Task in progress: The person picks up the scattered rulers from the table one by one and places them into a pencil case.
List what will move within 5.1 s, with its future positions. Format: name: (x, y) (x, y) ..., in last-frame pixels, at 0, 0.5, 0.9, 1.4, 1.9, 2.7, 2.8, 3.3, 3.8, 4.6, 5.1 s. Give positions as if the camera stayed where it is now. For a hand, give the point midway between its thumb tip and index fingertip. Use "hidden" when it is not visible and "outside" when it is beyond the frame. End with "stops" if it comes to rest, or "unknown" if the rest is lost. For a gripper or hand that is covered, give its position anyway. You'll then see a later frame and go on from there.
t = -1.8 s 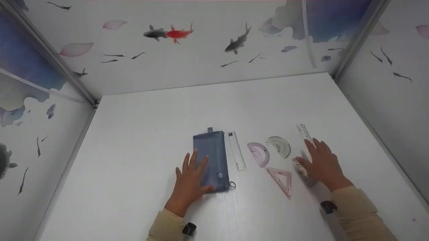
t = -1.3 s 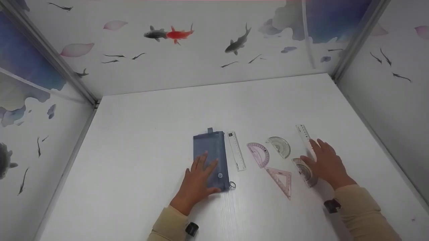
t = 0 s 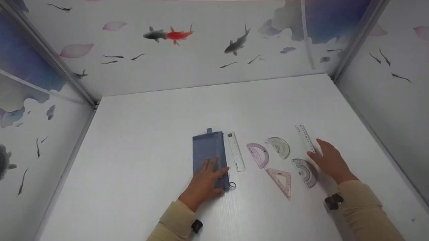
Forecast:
clear straight ruler: (306, 139) (306, 139) (306, 139) (306, 139) (306, 140) (306, 139) (306, 139) (308, 138) (309, 138) (303, 134) (295, 131)

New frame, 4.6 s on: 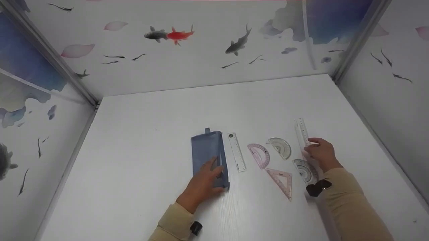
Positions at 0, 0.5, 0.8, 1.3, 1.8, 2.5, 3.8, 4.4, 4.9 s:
clear straight ruler: (304, 135) (296, 132) (290, 131) (280, 133) (271, 134) (260, 136) (242, 147) (235, 149) (230, 151)
right hand: (308, 144) (300, 142) (294, 142) (286, 143) (278, 145) (267, 148) (250, 157) (242, 160) (237, 161)

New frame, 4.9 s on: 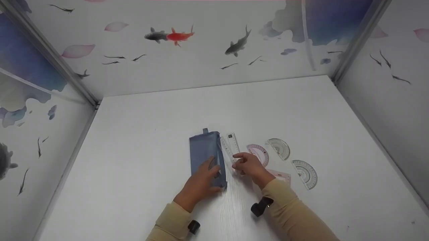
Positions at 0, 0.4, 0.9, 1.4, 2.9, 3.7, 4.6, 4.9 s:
clear straight ruler: (229, 152) (225, 153) (222, 155) (218, 155) hidden hidden hidden hidden
right hand: (236, 162) (231, 162) (229, 162) (226, 161) (231, 157) (247, 153) (268, 147) (272, 147)

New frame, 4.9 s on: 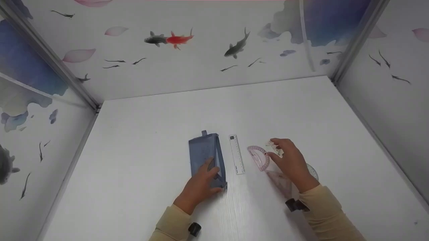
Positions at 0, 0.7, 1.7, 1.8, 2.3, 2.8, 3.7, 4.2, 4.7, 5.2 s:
right hand: (272, 148) (279, 149) (294, 154) (295, 155) (300, 158) unknown

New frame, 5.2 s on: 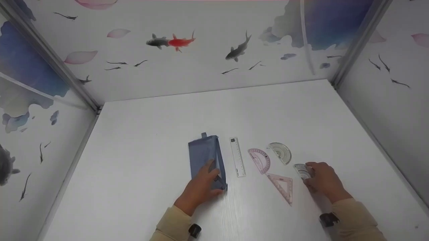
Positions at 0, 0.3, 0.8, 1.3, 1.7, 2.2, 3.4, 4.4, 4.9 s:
clear gray protractor: (306, 176) (305, 176) (305, 176) (305, 176) (306, 176) (307, 174) (308, 173) (302, 166) (297, 163)
right hand: (309, 173) (308, 173) (308, 173) (309, 172) (310, 172) (311, 170) (311, 169) (304, 161) (299, 157)

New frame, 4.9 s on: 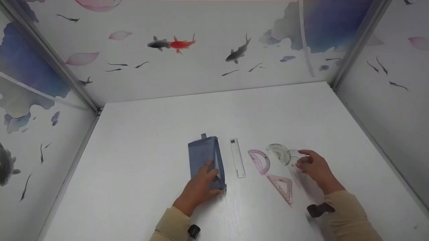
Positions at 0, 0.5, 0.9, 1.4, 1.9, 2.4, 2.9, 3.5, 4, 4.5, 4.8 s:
clear gray protractor: (296, 163) (293, 162) (287, 159) (277, 155) (269, 153) (261, 152) (253, 152) (244, 153) (239, 154) (232, 156) (227, 158)
right hand: (299, 158) (296, 156) (291, 153) (281, 150) (272, 148) (265, 147) (256, 147) (249, 148) (242, 148) (235, 150) (231, 152)

